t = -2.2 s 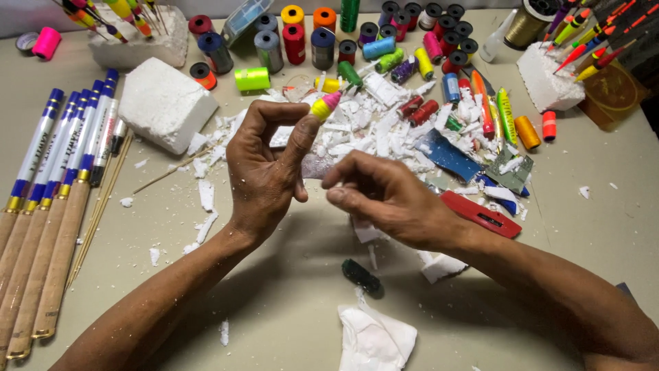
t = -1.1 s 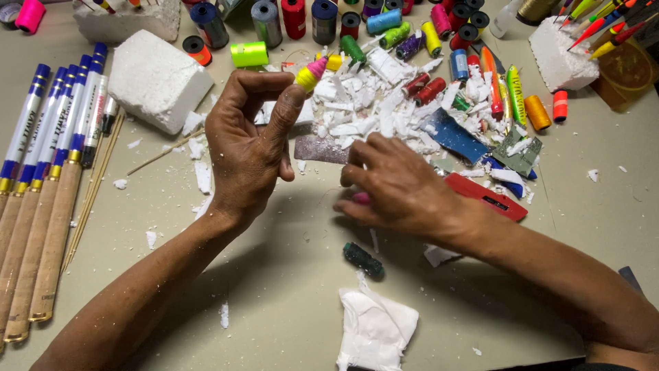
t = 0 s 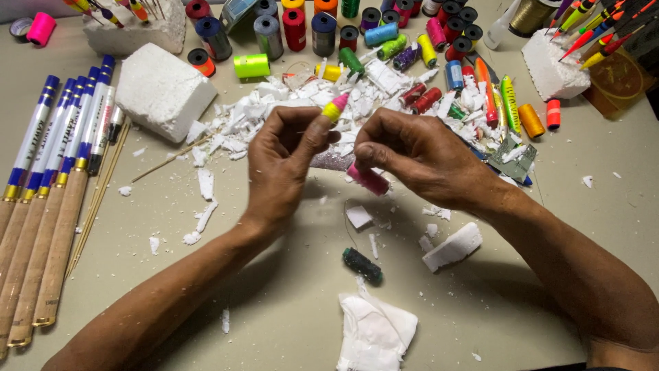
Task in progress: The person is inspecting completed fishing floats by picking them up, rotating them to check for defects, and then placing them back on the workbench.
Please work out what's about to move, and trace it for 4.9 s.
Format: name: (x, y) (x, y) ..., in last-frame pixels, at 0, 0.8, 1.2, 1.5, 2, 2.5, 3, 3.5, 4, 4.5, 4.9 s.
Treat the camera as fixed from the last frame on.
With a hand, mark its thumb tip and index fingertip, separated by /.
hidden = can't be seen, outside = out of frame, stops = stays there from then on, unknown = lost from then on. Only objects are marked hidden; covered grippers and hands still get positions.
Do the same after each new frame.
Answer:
yellow and pink fishing float: (335, 108) (347, 105) (316, 101) (288, 107) (300, 125) (339, 138) (326, 125) (280, 88) (227, 54) (307, 104) (305, 103)
pink thread spool: (368, 178) (345, 186) (316, 183) (289, 187) (289, 197) (283, 202) (274, 209) stops
left hand: (325, 126)/(323, 115) (343, 122)/(334, 119) (313, 120)/(302, 115) (284, 125)/(274, 120) (292, 140)/(285, 133) (327, 156)/(323, 144) (314, 143)/(309, 131) (270, 110)/(261, 93) (224, 81)/(211, 67) (296, 122)/(289, 108) (293, 120)/(287, 107)
right hand: (358, 156)/(360, 163) (361, 155)/(359, 153) (384, 134)/(380, 140) (451, 93)/(457, 99) (500, 79)/(492, 76) (383, 174)/(382, 160) (386, 171)/(385, 158) (392, 144)/(395, 132) (331, 196)/(329, 190) (324, 203)/(323, 200) (287, 208)/(291, 199)

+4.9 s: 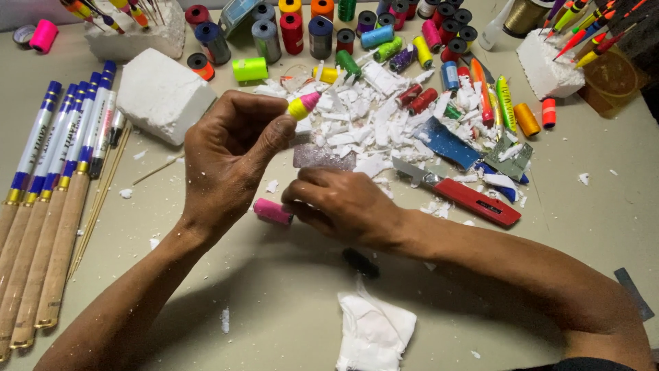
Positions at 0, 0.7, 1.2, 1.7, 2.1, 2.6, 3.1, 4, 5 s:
yellow and pink fishing float: (303, 105) (289, 95) (268, 75) (252, 66) (236, 58) (222, 51) (223, 52) (279, 87) (299, 61)
pink thread spool: (272, 211) (281, 204) (524, 11) (461, 26) (428, 33) hidden hidden (425, 70) (425, 70)
lime green thread spool: (388, 48) (388, 48) (388, 48) (388, 48) (388, 48) (383, 47) (373, 50) (384, 83) (301, 129)
left hand: (292, 122)/(286, 109) (278, 114)/(268, 99) (259, 97)/(246, 80) (245, 88)/(230, 71) (229, 81)/(216, 64) (216, 73)/(200, 60) (217, 74)/(201, 61) (272, 107)/(263, 93) (283, 86)/(285, 71)
right hand: (287, 209)/(291, 200) (288, 211)/(295, 198) (511, 15)/(533, 19) unknown

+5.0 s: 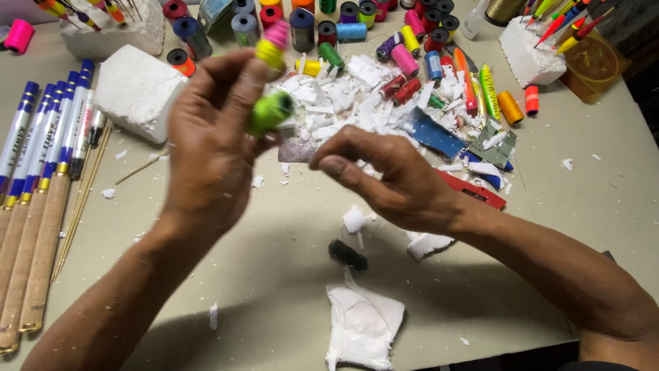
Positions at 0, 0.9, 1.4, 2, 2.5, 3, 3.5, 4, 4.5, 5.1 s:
yellow and pink fishing float: (272, 48) (265, 97) (324, 163) (325, 173) (312, 130) (315, 109) (316, 114) (327, 127) (337, 133) (337, 131)
lime green thread spool: (268, 113) (262, 147) (309, 201) (313, 200) (308, 211) stops
left hand: (256, 74)/(259, 60) (255, 114)/(251, 106) (312, 184)/(305, 165) (314, 188)/(312, 174) (300, 144)/(297, 132) (301, 125)/(302, 108) (304, 125)/(307, 110) (319, 136)/(322, 124) (326, 145)/(334, 129) (336, 152)/(334, 130)
right hand: (333, 169)/(320, 165) (378, 145)/(362, 147) (349, 110)/(315, 107) (359, 105)/(348, 92) (380, 94)/(373, 90) (352, 124)/(343, 111) (360, 131)/(326, 103) (348, 151)/(336, 119) (341, 139)/(332, 116) (340, 135)/(334, 114)

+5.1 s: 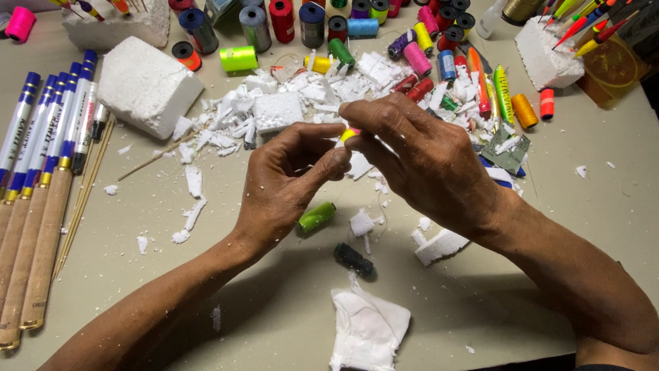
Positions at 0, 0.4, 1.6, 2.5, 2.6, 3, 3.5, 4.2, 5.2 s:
yellow and pink fishing float: (350, 134) (342, 131) (356, 165) (352, 169) (352, 174) (338, 141) (350, 175) (348, 178) (338, 152)
left hand: (348, 156)/(345, 133) (338, 149)/(330, 137) (340, 175)/(342, 162) (335, 175)/(340, 166) (338, 179)/(342, 171) (321, 146)/(322, 144) (334, 173)/(335, 171) (329, 173)/(329, 177) (316, 155)/(322, 158)
right hand: (354, 139)/(348, 117) (360, 135)/(351, 113) (364, 138)/(354, 127) (361, 145)/(349, 140) (362, 136)/(354, 130) (340, 192)/(328, 183) (356, 140)/(343, 132) (359, 143)/(346, 143) (346, 180)/(335, 182)

